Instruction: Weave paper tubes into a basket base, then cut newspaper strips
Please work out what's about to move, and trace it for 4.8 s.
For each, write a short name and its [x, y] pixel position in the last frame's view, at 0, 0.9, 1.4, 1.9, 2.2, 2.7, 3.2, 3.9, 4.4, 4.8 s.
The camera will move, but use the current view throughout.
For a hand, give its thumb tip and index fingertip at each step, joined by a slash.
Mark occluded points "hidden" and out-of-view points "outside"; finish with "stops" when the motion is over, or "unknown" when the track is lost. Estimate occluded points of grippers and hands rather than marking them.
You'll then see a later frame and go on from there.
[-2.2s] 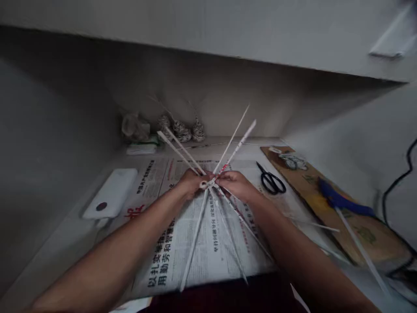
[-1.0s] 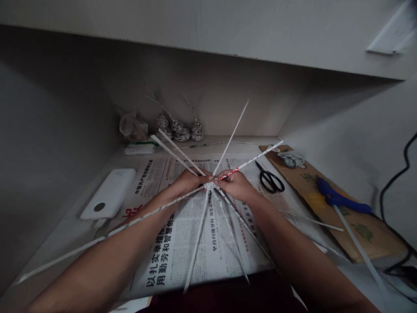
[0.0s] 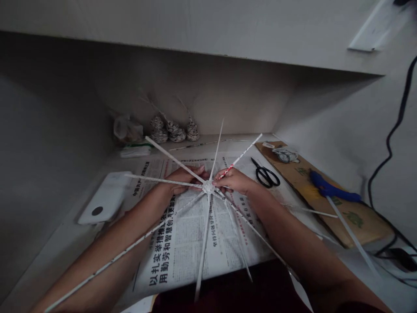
woven newspaper tube basket base: [208, 186] [212, 191] [203, 177] [203, 182] [206, 180] [207, 182] [209, 184] [211, 185] [213, 186] [216, 191]
left hand: [208, 169]/[208, 177] [218, 189]/[214, 183] [208, 172]/[203, 170] [209, 177]/[204, 174] [212, 175]/[205, 174] [213, 177]/[207, 175] [215, 180]/[210, 175] [215, 181]/[211, 177] [219, 182]/[211, 179] [222, 185]/[213, 182]
right hand: [212, 185]/[215, 185] [219, 181]/[220, 181] [215, 157]/[215, 148] [261, 122]/[255, 102] [218, 165]/[218, 168] [207, 174]/[208, 177] [208, 174]/[213, 169] [212, 173]/[216, 171] [217, 166]/[218, 165] [220, 161]/[225, 155]

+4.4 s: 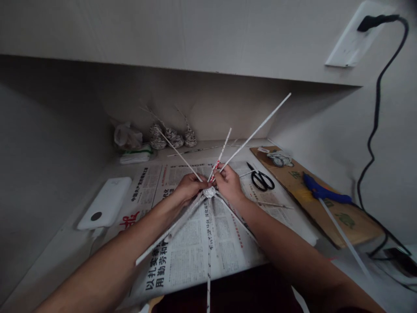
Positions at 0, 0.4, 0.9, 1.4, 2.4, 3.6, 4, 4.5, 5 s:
woven newspaper tube basket base: [210, 190] [212, 195] [209, 190] [210, 188] [208, 185] [207, 188] [207, 187] [207, 182] [207, 182]
left hand: [215, 186]/[207, 183] [218, 189]/[209, 187] [214, 183]/[206, 181] [214, 182]/[207, 181] [209, 181]/[207, 173] [212, 181]/[205, 179] [211, 181]/[203, 180] [212, 178]/[204, 173] [210, 175]/[202, 173]
right hand: [213, 171]/[214, 169] [216, 166]/[221, 160] [212, 173]/[213, 174] [212, 179]/[213, 179] [213, 180]/[213, 180] [210, 182]/[209, 181] [213, 176]/[214, 176] [208, 176]/[212, 183] [208, 177]/[213, 181]

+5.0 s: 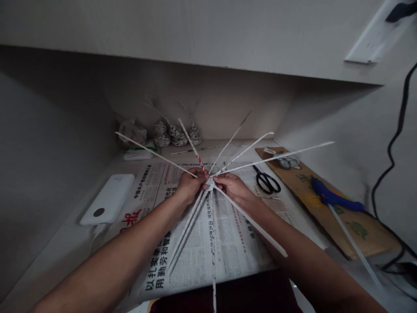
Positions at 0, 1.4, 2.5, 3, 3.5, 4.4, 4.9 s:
left hand: [214, 175]/[206, 173] [214, 178]/[205, 177] [218, 184]/[210, 181] [218, 181]/[215, 178] [216, 182]/[210, 178] [209, 178]/[208, 175] [210, 174]/[204, 169]
right hand: [212, 178]/[217, 181] [218, 183]/[214, 181] [215, 176]/[214, 177] [219, 173]/[219, 177] [217, 177]/[217, 173] [219, 181]/[212, 182] [214, 173]/[216, 174]

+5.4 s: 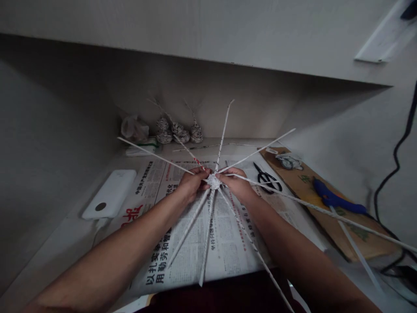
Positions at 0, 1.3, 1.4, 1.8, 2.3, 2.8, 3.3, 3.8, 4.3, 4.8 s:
woven newspaper tube basket base: [213, 181] [215, 185] [214, 186] [214, 186] [213, 190] [208, 181] [211, 182] [210, 180] [210, 179] [214, 182]
left hand: [211, 171]/[210, 173] [215, 175]/[211, 175] [219, 178]/[213, 176] [218, 174]/[209, 174] [221, 184]/[214, 178] [210, 174]/[207, 169] [215, 176]/[211, 170] [212, 174]/[209, 170] [212, 172]/[210, 168] [217, 178]/[212, 177]
right hand: [215, 175]/[218, 175] [216, 179]/[219, 177] [215, 180]/[218, 179] [215, 180]/[217, 180] [217, 181]/[219, 181] [231, 158]/[232, 177] [213, 173]/[216, 178] [215, 174]/[213, 171] [211, 177]/[213, 173] [214, 175]/[217, 174]

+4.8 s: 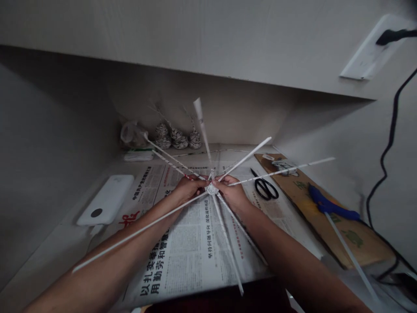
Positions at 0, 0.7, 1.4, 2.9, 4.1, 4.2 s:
left hand: [214, 184]/[210, 183] [215, 185]/[210, 179] [218, 184]/[218, 177] [212, 185]/[214, 181] stops
right hand: [211, 181]/[215, 180] [214, 181]/[217, 181] [215, 177]/[218, 181] [220, 175]/[219, 183] [210, 180]/[218, 186] [211, 179]/[218, 186]

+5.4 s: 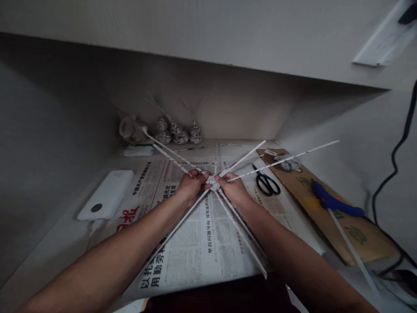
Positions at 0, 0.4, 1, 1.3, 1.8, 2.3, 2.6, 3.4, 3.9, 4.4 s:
woven newspaper tube basket base: [213, 183] [213, 184] [214, 185] [213, 186] [217, 185] [215, 186] [213, 188] stops
left hand: [213, 174]/[209, 174] [213, 179]/[208, 174] [215, 181]/[212, 174] [217, 175]/[207, 176] [216, 180]/[212, 174] [209, 186]/[210, 176] [212, 182]/[210, 180] [216, 182]/[206, 181] [215, 184]/[204, 181] [218, 186]/[210, 179]
right hand: [213, 175]/[218, 180] [213, 178]/[213, 178] [214, 179]/[216, 178] [210, 179]/[214, 181] [215, 177]/[218, 179] [214, 179]/[216, 182] [212, 182]/[215, 185] [211, 184]/[214, 185] [212, 182]/[214, 184] [215, 181]/[213, 179]

